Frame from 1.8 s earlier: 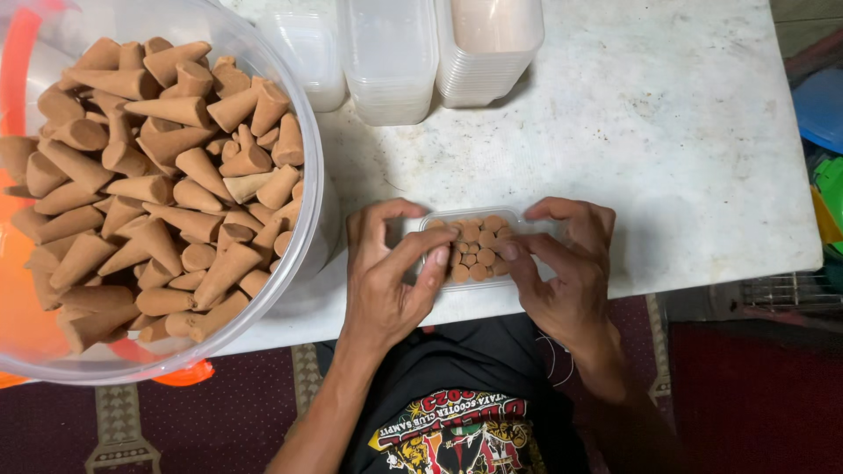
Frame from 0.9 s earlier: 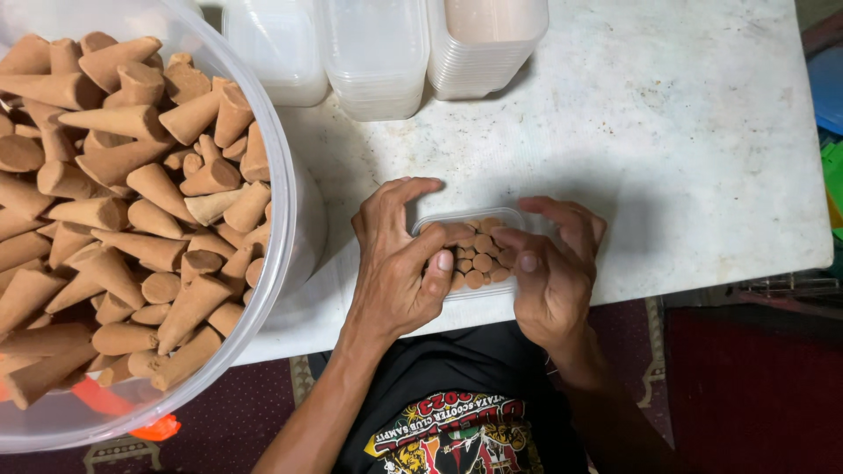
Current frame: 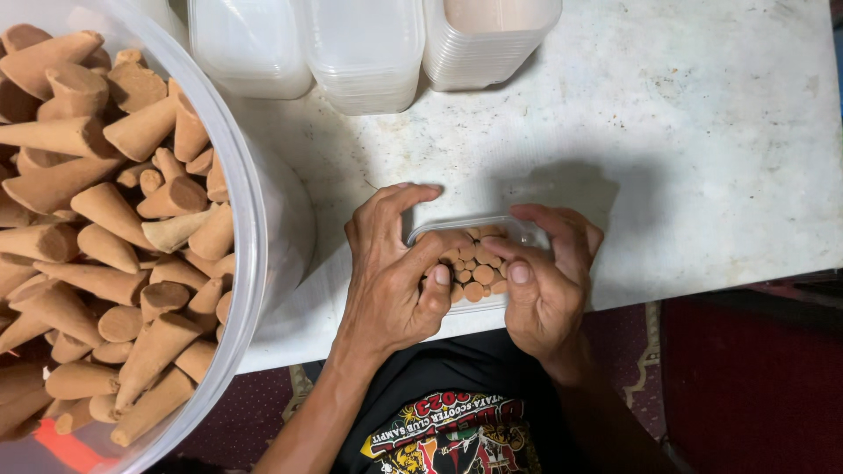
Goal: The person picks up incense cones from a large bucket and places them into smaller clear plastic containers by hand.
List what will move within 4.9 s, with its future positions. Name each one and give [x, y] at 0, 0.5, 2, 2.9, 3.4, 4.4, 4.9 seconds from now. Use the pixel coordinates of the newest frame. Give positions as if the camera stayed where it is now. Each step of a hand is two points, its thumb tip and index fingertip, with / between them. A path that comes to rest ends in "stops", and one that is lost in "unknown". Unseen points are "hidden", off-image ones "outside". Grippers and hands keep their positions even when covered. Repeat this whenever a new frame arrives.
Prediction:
clear plastic container of incense cones: [470, 265] [468, 264] [458, 271] [483, 262] [487, 258] [484, 294] [478, 296]
left hand: [443, 267]/[468, 247] [435, 276]/[457, 231] [442, 273]/[437, 225] [490, 252]/[484, 246] [508, 247]/[501, 219] [479, 279]/[479, 221] [458, 309]/[470, 226]
right hand: [518, 264]/[483, 243] [516, 274]/[483, 246] [521, 302]/[487, 274] [548, 281]/[511, 262] [550, 288]/[526, 264] [524, 332]/[504, 310] [509, 325]/[483, 304]

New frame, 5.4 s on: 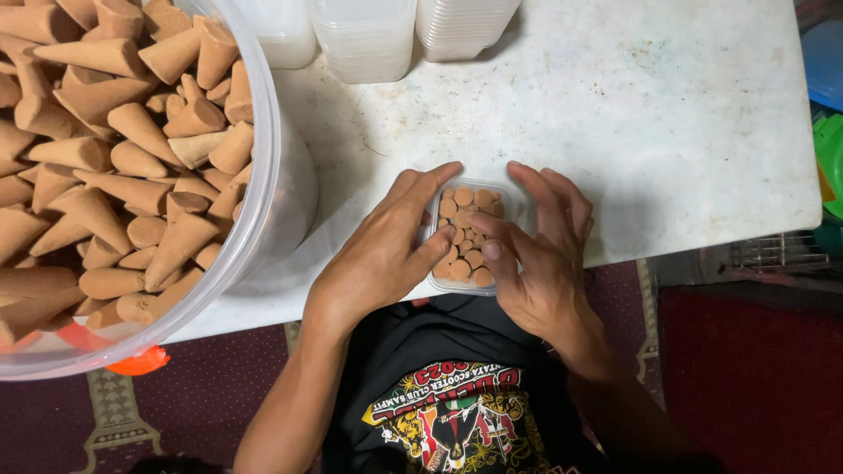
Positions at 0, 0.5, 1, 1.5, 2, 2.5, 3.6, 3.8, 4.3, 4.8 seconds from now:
clear plastic container of incense cones: [468, 237] [463, 243] [463, 249] [462, 226] [494, 208] [498, 220] [501, 212] [500, 211] [493, 209] [494, 199]
left hand: [448, 233]/[462, 171] [434, 220]/[442, 193] [436, 201]/[461, 181] [419, 180]/[431, 154] [443, 205]/[446, 158] [472, 214]/[477, 198] [504, 202]/[493, 200] [502, 205]/[491, 202] [490, 198]/[492, 151] [490, 223]/[490, 151]
right hand: [491, 244]/[470, 221] [527, 225]/[510, 215] [493, 241]/[489, 230] [514, 243]/[515, 195] [552, 204]/[543, 174] [545, 225]/[539, 202] [530, 212]/[525, 206] [529, 211]/[525, 205] [522, 223]/[529, 187] [513, 216]/[530, 161]

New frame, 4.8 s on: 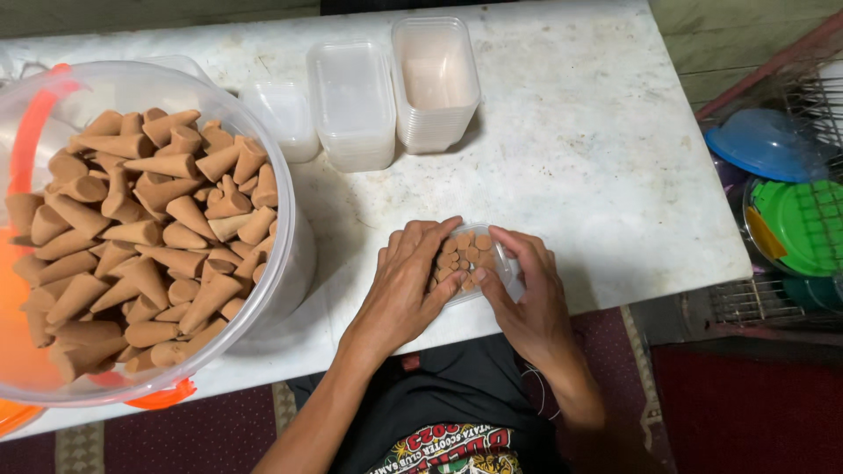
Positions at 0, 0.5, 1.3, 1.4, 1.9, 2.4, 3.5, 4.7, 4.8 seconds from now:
clear plastic lid: [349, 88] [349, 88] [349, 88] [349, 88] [349, 88] [349, 88] [349, 88] [374, 116] [389, 144]
left hand: [462, 280]/[458, 223] [474, 305]/[470, 258] [479, 312]/[476, 254] [475, 308]/[463, 248] [464, 312]/[436, 243] [455, 313]/[430, 256] [373, 183]/[312, 138] [358, 188]/[296, 141] [350, 191]/[302, 135]
right hand: [482, 274]/[492, 230] [490, 270]/[486, 261] [487, 268]/[479, 255] [483, 269]/[475, 261] [471, 268]/[464, 255] [464, 277]/[456, 258] [384, 158]/[377, 151] [423, 175]/[410, 180] [441, 194]/[433, 196]

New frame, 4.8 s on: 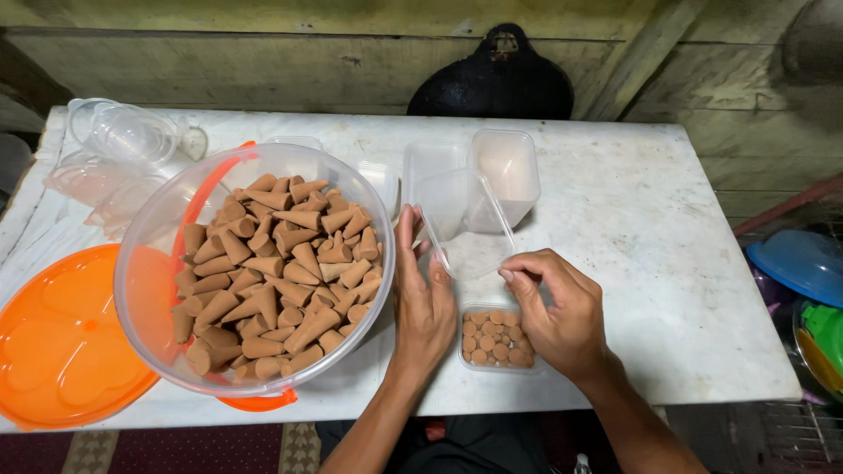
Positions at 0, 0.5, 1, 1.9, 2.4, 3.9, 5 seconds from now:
clear plastic lid: [466, 221] [503, 261] [508, 269] [523, 276] [513, 293] [537, 274] [539, 286]
left hand: [435, 254]/[404, 207] [471, 250]/[466, 208] [486, 260]/[482, 231] [495, 274]/[494, 284] [451, 287]/[482, 285] [492, 303]/[482, 262] [532, 319]/[503, 255]
right hand: [509, 267]/[502, 268] [560, 299]/[562, 268] [560, 298]/[567, 273] [608, 294]/[606, 276] [559, 311]/[581, 273] [570, 309]/[567, 266] [564, 313]/[575, 283]

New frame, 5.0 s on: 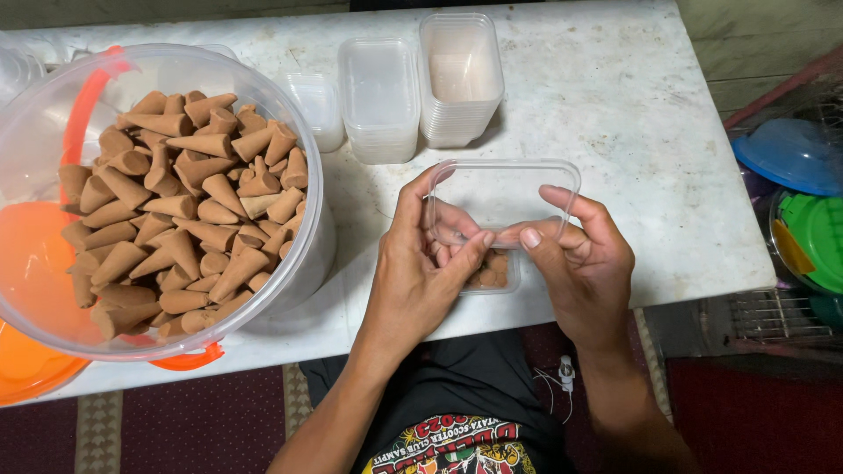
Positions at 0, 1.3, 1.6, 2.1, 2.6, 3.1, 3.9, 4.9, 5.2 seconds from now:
clear plastic container of incense cones: [483, 270] [483, 270] [483, 270] [468, 258] [464, 257] [464, 254] [468, 260] [486, 247] [491, 249]
clear plastic lid: [503, 203] [506, 217] [487, 245] [471, 257] [469, 257] [468, 257] [468, 259] [484, 245] [488, 249]
left hand: [489, 240]/[452, 169] [454, 247]/[454, 173] [454, 290]/[442, 206] [444, 300]/[426, 226] [463, 299]/[448, 217] [468, 300]/[456, 224] [469, 299]/[456, 226] [472, 236]/[459, 193] [473, 266]/[433, 228]
right hand: [526, 230]/[540, 194] [511, 252]/[568, 186] [503, 296]/[521, 204] [496, 306]/[499, 221] [495, 305]/[497, 223] [496, 306]/[494, 225] [478, 301]/[483, 219] [486, 293]/[516, 227] [524, 281]/[530, 247]

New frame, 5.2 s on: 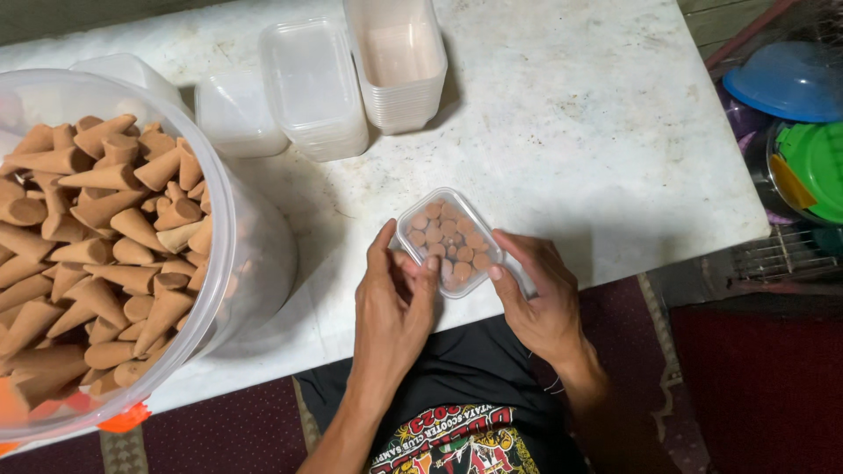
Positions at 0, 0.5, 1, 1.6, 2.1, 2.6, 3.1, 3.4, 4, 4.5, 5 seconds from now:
clear plastic container of incense cones: [449, 242] [513, 136] [502, 94] [485, 92] stops
clear plastic lid: [449, 241] [513, 135] [502, 92] [485, 89] stops
empty clear plastic container: [398, 39] [398, 39] [398, 39] [398, 39] [377, 33] [380, 16] [431, 239] [416, 261] [407, 260] [360, 286] [360, 286]
left hand: [434, 261]/[390, 224] [497, 184]/[471, 142] [498, 144]/[465, 109] [378, 115]/[351, 93] [371, 99]/[349, 79] [368, 103]/[348, 82] [382, 248]/[382, 221] [374, 284]/[366, 255] [363, 283]/[352, 253] [166, 455]/[142, 394] outside
right hand: [494, 268]/[496, 231] [546, 166]/[544, 147] [529, 129]/[527, 107] [416, 98]/[413, 75] [382, 72]/[390, 89] [402, 38]/[380, 41] [470, 241]/[459, 252] [453, 241]/[438, 260] [454, 241]/[433, 259] [387, 207]/[370, 196] [83, 212]/[137, 234]

